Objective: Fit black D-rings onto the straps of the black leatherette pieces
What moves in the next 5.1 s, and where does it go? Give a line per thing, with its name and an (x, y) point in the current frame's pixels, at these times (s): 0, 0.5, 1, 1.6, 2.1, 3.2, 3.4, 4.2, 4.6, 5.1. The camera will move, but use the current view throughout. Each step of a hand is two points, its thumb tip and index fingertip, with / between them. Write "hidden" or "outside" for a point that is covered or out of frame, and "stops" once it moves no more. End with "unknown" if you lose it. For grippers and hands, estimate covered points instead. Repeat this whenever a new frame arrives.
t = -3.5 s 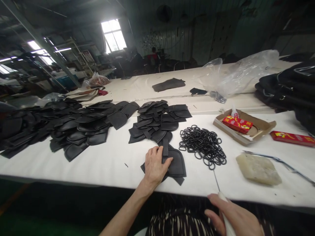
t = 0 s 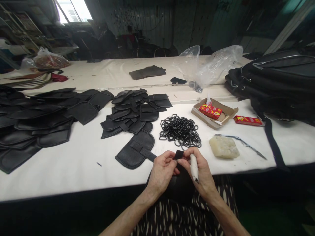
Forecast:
white-handled awl: (194, 167) (203, 151) (186, 203) (197, 181) (196, 179) (196, 177) (197, 178) (196, 182) (198, 186) (208, 176)
black leatherette piece with strap: (177, 182) (185, 165) (182, 168) (181, 157) (181, 158) (180, 158) (180, 159) (180, 161) (181, 162) (182, 164)
black D-ring: (178, 160) (186, 144) hidden hidden hidden hidden hidden hidden hidden (182, 187)
left hand: (177, 161)/(180, 160) (179, 159)/(178, 168) (178, 166)/(182, 170) (183, 156)/(189, 166) (184, 164)/(189, 167) (183, 162)/(186, 172) (182, 164)/(185, 175) (187, 168)/(188, 175) (184, 166)/(189, 173) (184, 167)/(190, 177)
right hand: (181, 160)/(185, 158) (188, 145)/(192, 144) (178, 197)/(174, 206) (189, 166)/(188, 167) (187, 166)/(189, 168) (188, 165)/(189, 166) (187, 165)/(191, 168) (186, 170)/(190, 172) (189, 173)/(192, 177) (198, 161)/(204, 167)

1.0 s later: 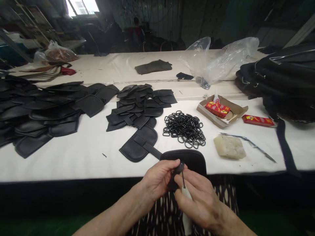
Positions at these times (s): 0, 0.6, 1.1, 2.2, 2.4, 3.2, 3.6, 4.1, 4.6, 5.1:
white-handled awl: (187, 198) (199, 178) (198, 176) (197, 174) (199, 175) (198, 179) (199, 183) (211, 174) (210, 175) (210, 170)
black leatherette piece with strap: (185, 164) (184, 153) (183, 155) (182, 154) (182, 155) (182, 157) stops
left hand: (180, 162)/(184, 166) (186, 153)/(192, 162) (186, 160)/(191, 164) (186, 158)/(187, 168) (184, 160)/(187, 171) (189, 164)/(190, 172) (187, 163)/(191, 170) (186, 164)/(192, 174) (187, 163)/(188, 172) (186, 163)/(188, 169)
right hand: (179, 192)/(174, 200) (192, 162)/(191, 163) (189, 163)/(191, 165) (191, 161)/(191, 163) (189, 162)/(193, 164) (188, 167)/(192, 168) (191, 170)/(194, 174) (201, 159)/(207, 165) (202, 160)/(205, 166) (201, 156)/(207, 163)

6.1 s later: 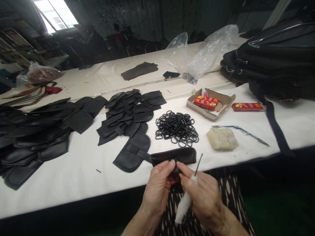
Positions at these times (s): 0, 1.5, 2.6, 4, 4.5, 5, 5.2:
white-handled awl: (187, 197) (183, 195) (261, 198) (268, 156) (269, 155) (234, 166) (224, 165)
black leatherette piece with strap: (174, 157) (174, 156) (174, 156) (175, 150) (175, 149) (176, 154) (177, 155)
black D-ring: (175, 176) hidden (175, 173) (178, 165) (178, 163) (180, 168) (181, 169)
left hand: (176, 161)/(178, 166) (176, 160)/(179, 165) (176, 158)/(178, 164) (177, 155)/(179, 155) (178, 155)/(180, 155) (180, 157)/(184, 159) (180, 159)/(185, 160)
right hand: (186, 182)/(179, 182) (182, 183)/(176, 182) (234, 187)/(229, 166) (245, 141)/(244, 151) (244, 140)/(244, 150) (216, 156)/(214, 164) (207, 156)/(206, 164)

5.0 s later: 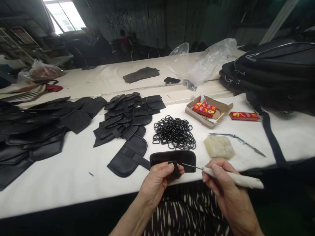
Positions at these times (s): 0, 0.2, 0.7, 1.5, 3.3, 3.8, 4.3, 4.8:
white-handled awl: (230, 177) (221, 175) (214, 175) (233, 172) (236, 198) (210, 176) (187, 158) (185, 163)
black leatherette piece with strap: (127, 157) (127, 157) (127, 157) (127, 157) (127, 155) (156, 184) (171, 183) (172, 185)
left hand: (177, 164)/(181, 166) (176, 166)/(182, 168) (176, 166)/(181, 168) (173, 163)/(179, 173) (139, 165)/(144, 166) (160, 160)/(153, 162) (170, 158)/(170, 161) (171, 159)/(174, 160)
right hand: (213, 165)/(211, 174) (204, 164)/(203, 173) (198, 165)/(198, 174) (218, 164)/(215, 167) (219, 184)/(214, 182) (200, 164)/(196, 159) (185, 149)/(182, 151) (185, 151)/(179, 148)

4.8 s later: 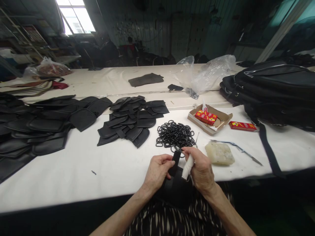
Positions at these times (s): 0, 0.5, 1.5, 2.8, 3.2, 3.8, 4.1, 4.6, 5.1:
white-handled awl: (188, 165) (194, 162) (193, 163) (194, 161) (173, 209) (185, 198) (180, 192) (182, 190) (181, 190)
black leatherette piece with strap: (175, 187) (172, 187) (161, 182) (176, 176) (171, 170) (169, 172) stops
black D-ring: (182, 154) (181, 155) (176, 169) (178, 155) hidden hidden hidden hidden hidden
left hand: (175, 161)/(177, 163) (174, 165)/(178, 165) (172, 169)/(177, 172) (169, 167)/(172, 174) (167, 164)/(173, 172) (172, 168)/(178, 176) (166, 167)/(174, 175) (173, 175)/(177, 185) (172, 174)/(175, 187)
right hand: (188, 155)/(183, 151) (184, 154)/(185, 155) (178, 164)/(183, 163) (180, 156)/(186, 156) (170, 192)/(166, 201) (178, 181)/(176, 181) (174, 178)/(175, 179) (175, 178)/(177, 179) (174, 178)/(177, 179)

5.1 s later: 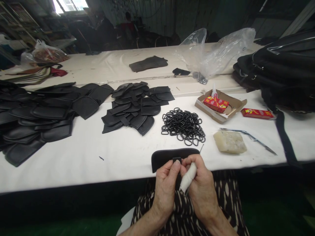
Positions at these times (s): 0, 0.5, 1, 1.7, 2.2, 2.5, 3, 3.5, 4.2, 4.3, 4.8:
white-handled awl: (188, 176) (196, 183) (199, 166) (197, 169) (196, 166) (195, 166) (195, 160) (280, 185) (280, 168) (274, 164) (283, 169)
black leatherette piece with strap: (175, 159) (175, 158) (173, 160) (172, 160) (172, 158) (171, 158) (172, 155) (175, 154) (179, 147) stops
black D-ring: hidden hidden (175, 176) (174, 173) (175, 173) (175, 172) (173, 170) (174, 167) (178, 158) stops
left hand: (179, 162)/(182, 173) (178, 159)/(183, 163) (178, 160)/(183, 165) (175, 158)/(181, 162) (176, 157)/(181, 162) (176, 155)/(181, 161) (175, 153)/(179, 159) (176, 151)/(179, 157) (180, 148)/(182, 148) stops
right hand: (181, 165)/(184, 166) (190, 166)/(192, 166) (188, 152)/(194, 155) (186, 153)/(192, 156) (185, 152)/(191, 155) (185, 151)/(190, 154) (185, 147)/(190, 149) (257, 170)/(237, 157) (256, 149)/(253, 157) (253, 147)/(251, 155) (256, 148)/(253, 154)

